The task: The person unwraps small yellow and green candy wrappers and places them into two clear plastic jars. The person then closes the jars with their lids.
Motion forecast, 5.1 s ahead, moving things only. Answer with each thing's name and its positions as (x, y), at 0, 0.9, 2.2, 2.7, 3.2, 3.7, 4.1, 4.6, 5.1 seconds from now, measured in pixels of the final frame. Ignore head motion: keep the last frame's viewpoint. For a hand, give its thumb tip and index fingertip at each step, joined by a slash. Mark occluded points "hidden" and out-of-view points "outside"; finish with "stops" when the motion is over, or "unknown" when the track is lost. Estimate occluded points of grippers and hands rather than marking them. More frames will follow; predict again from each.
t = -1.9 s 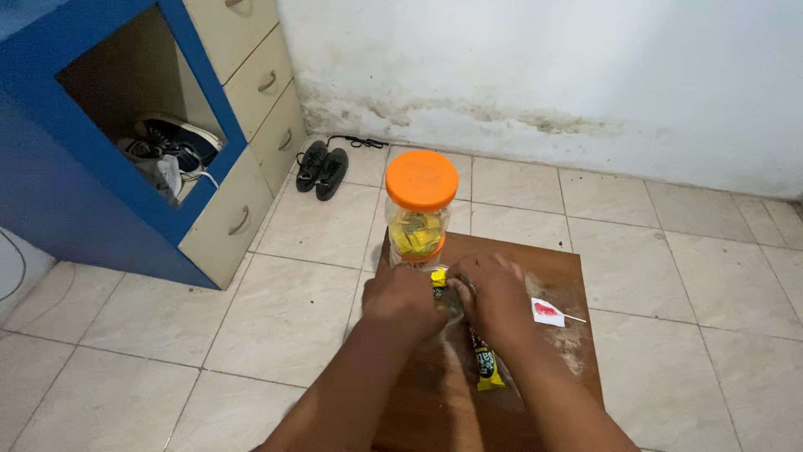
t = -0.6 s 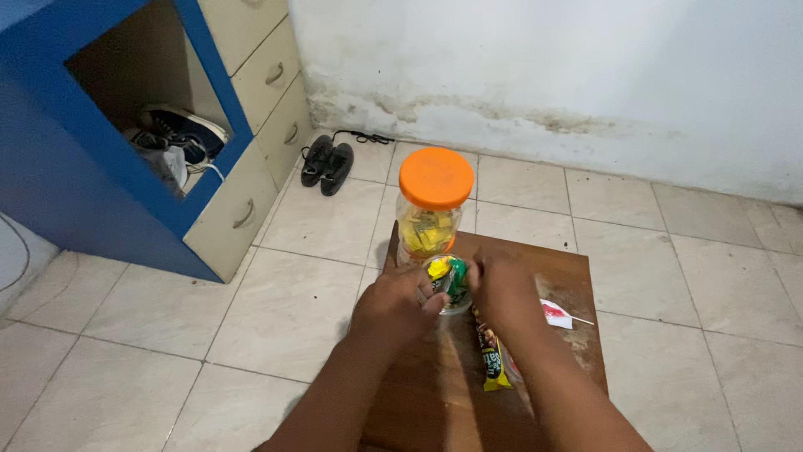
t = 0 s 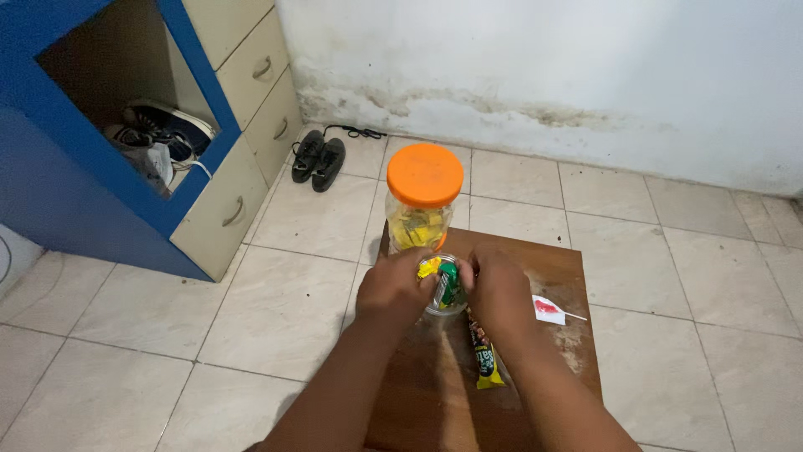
green and yellow snack packet: (482, 348) (477, 328) (508, 333) (522, 349) (533, 342) (512, 340) (501, 344) (504, 336) (516, 341)
green and yellow snack packet: (439, 276) (450, 292) stops
tall clear plastic jar: (444, 295) (462, 299) stops
left hand: (436, 279)/(429, 249) (382, 319)/(383, 317) (465, 320)/(457, 314) (488, 361)/(463, 299) (486, 326)/(477, 304) (488, 355)/(462, 282) (481, 339)/(469, 290) (504, 340)/(472, 282) (506, 332)/(482, 282)
right hand: (459, 264)/(472, 266) (470, 372)/(487, 337) (600, 354)/(628, 307) (597, 353)/(588, 333) (601, 370)/(618, 316) (639, 360)/(603, 365) (614, 364)/(599, 370) (625, 349)/(613, 343) (539, 377)/(556, 332)

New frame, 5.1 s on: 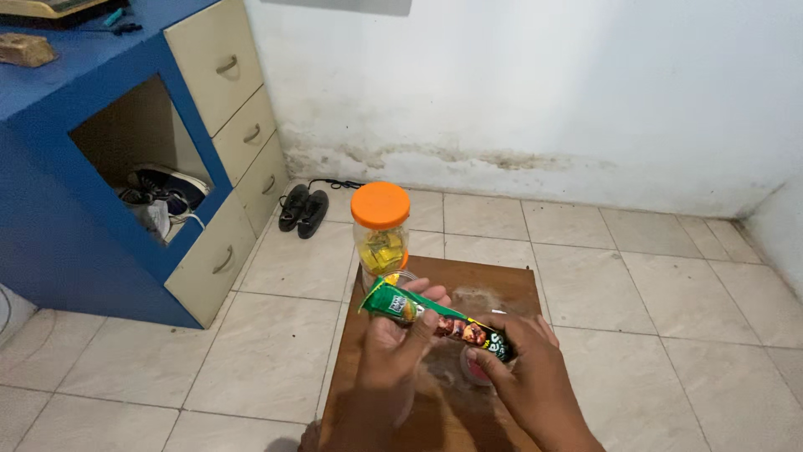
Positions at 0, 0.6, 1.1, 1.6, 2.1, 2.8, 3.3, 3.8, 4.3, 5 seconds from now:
green and yellow snack packet: (439, 321) (461, 325) (476, 327) (460, 325) (461, 294) (453, 302) (482, 259) (416, 266) (396, 296) (400, 292)
tall clear plastic jar: (399, 279) (399, 279) (399, 279) (399, 279) (399, 279) (399, 279) (387, 312) (386, 291) (381, 298) (371, 289)
left hand: (433, 317)/(420, 285) (472, 342)/(472, 291) (472, 359)/(472, 319) (453, 347)/(444, 309) (363, 284)/(381, 282) (375, 307)/(373, 286) (374, 304)/(373, 284) (394, 314)/(394, 298) (389, 316)/(388, 302) (386, 312)/(380, 297)
right hand: (466, 355)/(479, 320) (481, 328)/(479, 293) (529, 291)/(518, 308) (531, 311)/(517, 305) (543, 318)/(538, 289) (535, 322)/(539, 273) (517, 254)/(555, 227) (434, 268)/(430, 229) (407, 296)/(411, 290) (397, 307)/(421, 298)

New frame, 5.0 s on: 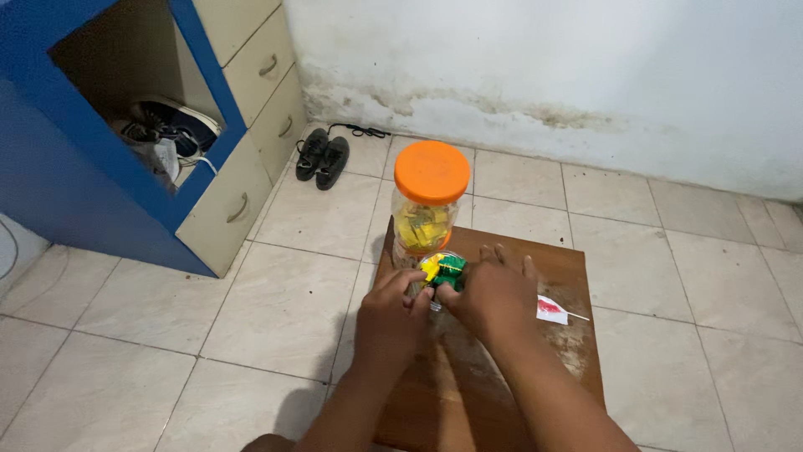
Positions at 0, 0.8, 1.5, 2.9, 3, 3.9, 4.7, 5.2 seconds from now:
green and yellow snack packet: (449, 272) (448, 285) (448, 285) (501, 326) (506, 329) (512, 366) (511, 321) (530, 338)
green and yellow snack packet: (432, 269) (432, 269) (432, 269) (489, 301) (494, 302) (530, 393) (495, 286) (514, 308)
tall clear plastic jar: (440, 286) (433, 287) (441, 288) (530, 327) (532, 330) (555, 382) (533, 321) (548, 341)
round red-labelled jar lid: (523, 354) (523, 354) (518, 335) (597, 261) (605, 264) (629, 297) (619, 244) (640, 282)
left hand: (429, 294)/(423, 275) (433, 311)/(409, 262) (467, 320)/(411, 263) (425, 320)/(431, 290) (428, 330)/(436, 298) (441, 323)/(521, 375) (417, 312)/(443, 298) (436, 323)/(460, 312)
right hand: (441, 288)/(468, 278) (520, 311)/(537, 302) (498, 349)/(526, 317) (555, 310)/(544, 211) (563, 307)/(553, 213) (605, 357)/(547, 227) (600, 297)/(575, 190) (633, 291)/(600, 215)

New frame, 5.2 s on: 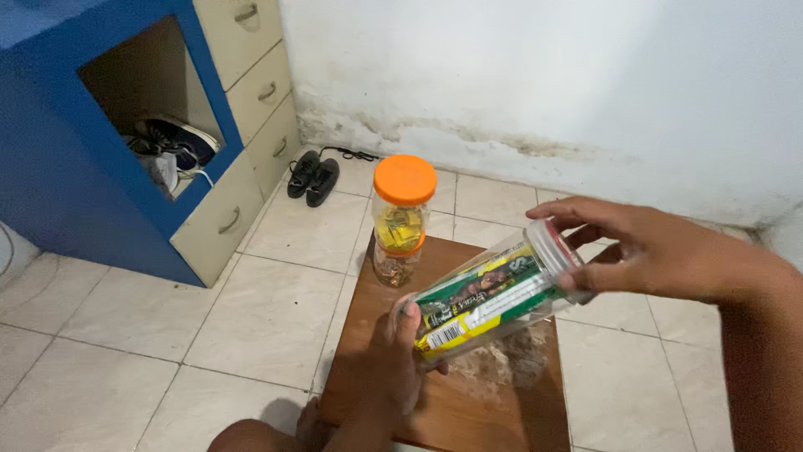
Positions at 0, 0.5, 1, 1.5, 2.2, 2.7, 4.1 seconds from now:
green and yellow snack packet: (483, 314) (482, 310) (484, 307) (478, 303) (477, 314) (486, 284) hidden
tall clear plastic jar: (484, 296) (485, 292) (487, 292) (488, 292) (480, 302) (486, 273) (459, 253)
round red-labelled jar lid: (560, 260) (555, 255) (561, 257) (560, 254) (550, 264) (514, 237) (474, 234)
stacked clear jars with orange lids: (401, 220) (401, 220) (401, 220) (401, 220) (401, 220) (401, 220) (416, 227)
left hand: (408, 305)/(431, 301) (405, 303)/(428, 301) (409, 300)/(428, 295) (407, 295)/(443, 306) (410, 308)/(430, 301) (406, 285)/(364, 257) (421, 275)/(401, 236)
right hand: (555, 268)/(540, 216) (560, 273)/(543, 213) (557, 271)/(540, 210) (555, 285)/(535, 196) (536, 305)/(528, 225) (507, 270)/(521, 219) (476, 259)/(499, 224)

